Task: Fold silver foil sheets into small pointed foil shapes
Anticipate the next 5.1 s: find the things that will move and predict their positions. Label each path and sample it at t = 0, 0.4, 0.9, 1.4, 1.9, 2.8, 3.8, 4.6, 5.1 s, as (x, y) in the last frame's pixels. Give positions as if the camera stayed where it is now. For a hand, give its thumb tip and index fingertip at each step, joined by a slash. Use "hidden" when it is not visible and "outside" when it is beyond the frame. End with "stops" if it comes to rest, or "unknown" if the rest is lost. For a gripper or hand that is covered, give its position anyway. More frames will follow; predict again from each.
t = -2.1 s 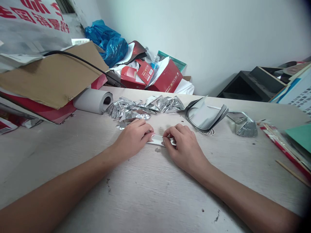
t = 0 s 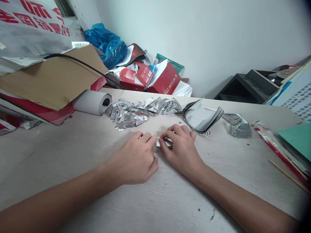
left hand: (157, 157)/(152, 153) (152, 158)/(151, 154) (151, 160)/(149, 158) (151, 161)/(148, 158) (152, 161)/(151, 156) (149, 146)/(153, 146) (149, 146)/(154, 146) stops
right hand: (161, 138)/(162, 141) (162, 149)/(157, 150) (158, 152)/(160, 152) (156, 152)/(160, 153) (160, 153)/(165, 155) (162, 157)/(162, 154) (164, 156)/(160, 153) (166, 155)/(168, 157) (167, 155)/(165, 154)

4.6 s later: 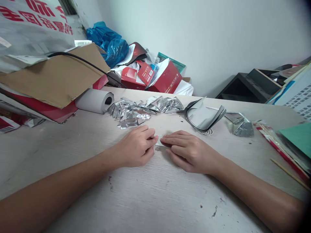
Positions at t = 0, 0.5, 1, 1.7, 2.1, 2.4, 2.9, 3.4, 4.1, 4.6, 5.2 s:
left hand: (153, 144)/(158, 144) (153, 144)/(158, 144) (153, 144)/(156, 145) (152, 144)/(156, 145) (152, 142)/(157, 144) (151, 143)/(156, 141) (151, 141)/(156, 140) (150, 141)/(156, 140) (148, 139)/(158, 139) stops
right hand: (169, 153)/(171, 155) (170, 153)/(167, 152) (166, 155)/(159, 151) (164, 156)/(160, 150) (164, 156)/(157, 149) stops

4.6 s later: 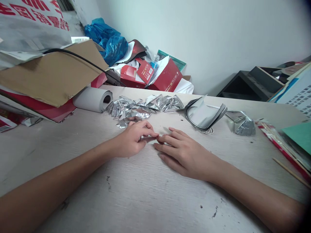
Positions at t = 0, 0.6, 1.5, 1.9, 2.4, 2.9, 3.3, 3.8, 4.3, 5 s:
left hand: (146, 139)/(159, 139) (145, 139)/(159, 140) (150, 142)/(158, 132) (148, 141)/(157, 130) (149, 137)/(157, 134) (150, 138)/(157, 134) (148, 141)/(154, 143) (154, 151)/(153, 149) (154, 152)/(153, 154) (153, 143)/(140, 146)
right hand: (163, 156)/(154, 147) (163, 156)/(154, 148) (167, 146)/(158, 140) (168, 144)/(159, 135) (170, 144)/(160, 136) (170, 145)/(162, 138) (168, 148)/(164, 148) (163, 155)/(164, 152) (163, 153)/(166, 152) (165, 144)/(166, 146)

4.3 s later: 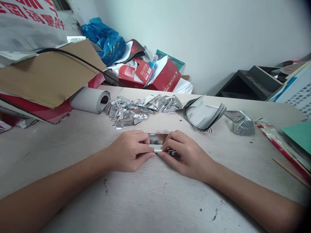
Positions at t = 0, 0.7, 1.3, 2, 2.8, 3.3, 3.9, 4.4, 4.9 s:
left hand: (152, 154)/(151, 156) (152, 144)/(138, 148) (150, 143)/(138, 149) (151, 142)/(137, 150) (151, 142)/(137, 148) (148, 141)/(153, 147) (152, 158)/(154, 159) (152, 158)/(156, 157) (154, 155)/(150, 159)
right hand: (162, 154)/(164, 153) (163, 146)/(165, 148) (163, 143)/(167, 147) (163, 143)/(166, 146) (163, 144)/(165, 146) (162, 145)/(166, 146) (162, 146)/(166, 147) (161, 148)/(167, 147) (160, 148)/(167, 147)

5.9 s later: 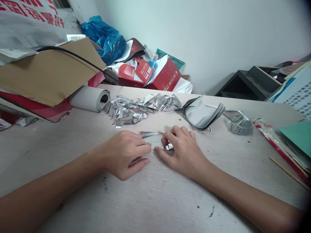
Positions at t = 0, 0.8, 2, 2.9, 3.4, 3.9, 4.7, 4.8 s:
left hand: (146, 158)/(147, 157) (153, 159)/(153, 155) (155, 161)/(159, 150) (156, 161)/(158, 152) (153, 156)/(146, 158) (151, 152)/(151, 154) (149, 146)/(151, 148) (149, 144)/(152, 142)
right hand: (158, 147)/(166, 146) (166, 146)/(165, 145) (176, 145)/(169, 147) (173, 146)/(169, 146) (173, 147)/(163, 134) (169, 147)/(163, 141) (166, 148)/(159, 137) (167, 148)/(159, 138)

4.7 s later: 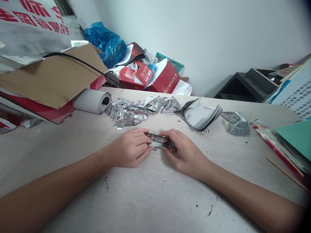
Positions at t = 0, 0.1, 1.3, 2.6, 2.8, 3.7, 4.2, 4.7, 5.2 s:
left hand: (149, 147)/(152, 148) (149, 144)/(152, 142) (141, 143)/(153, 141) (152, 145)/(152, 138) (149, 138)/(151, 133) (142, 140)/(152, 139) (148, 136)/(145, 134) (151, 140)/(154, 133) (149, 143)/(148, 147)
right hand: (166, 149)/(158, 138) (166, 149)/(159, 139) (158, 155)/(158, 140) (169, 143)/(160, 139) (166, 150)/(158, 146) (168, 155)/(155, 140) (158, 164)/(154, 146) (158, 161)/(153, 146) (163, 153)/(163, 143)

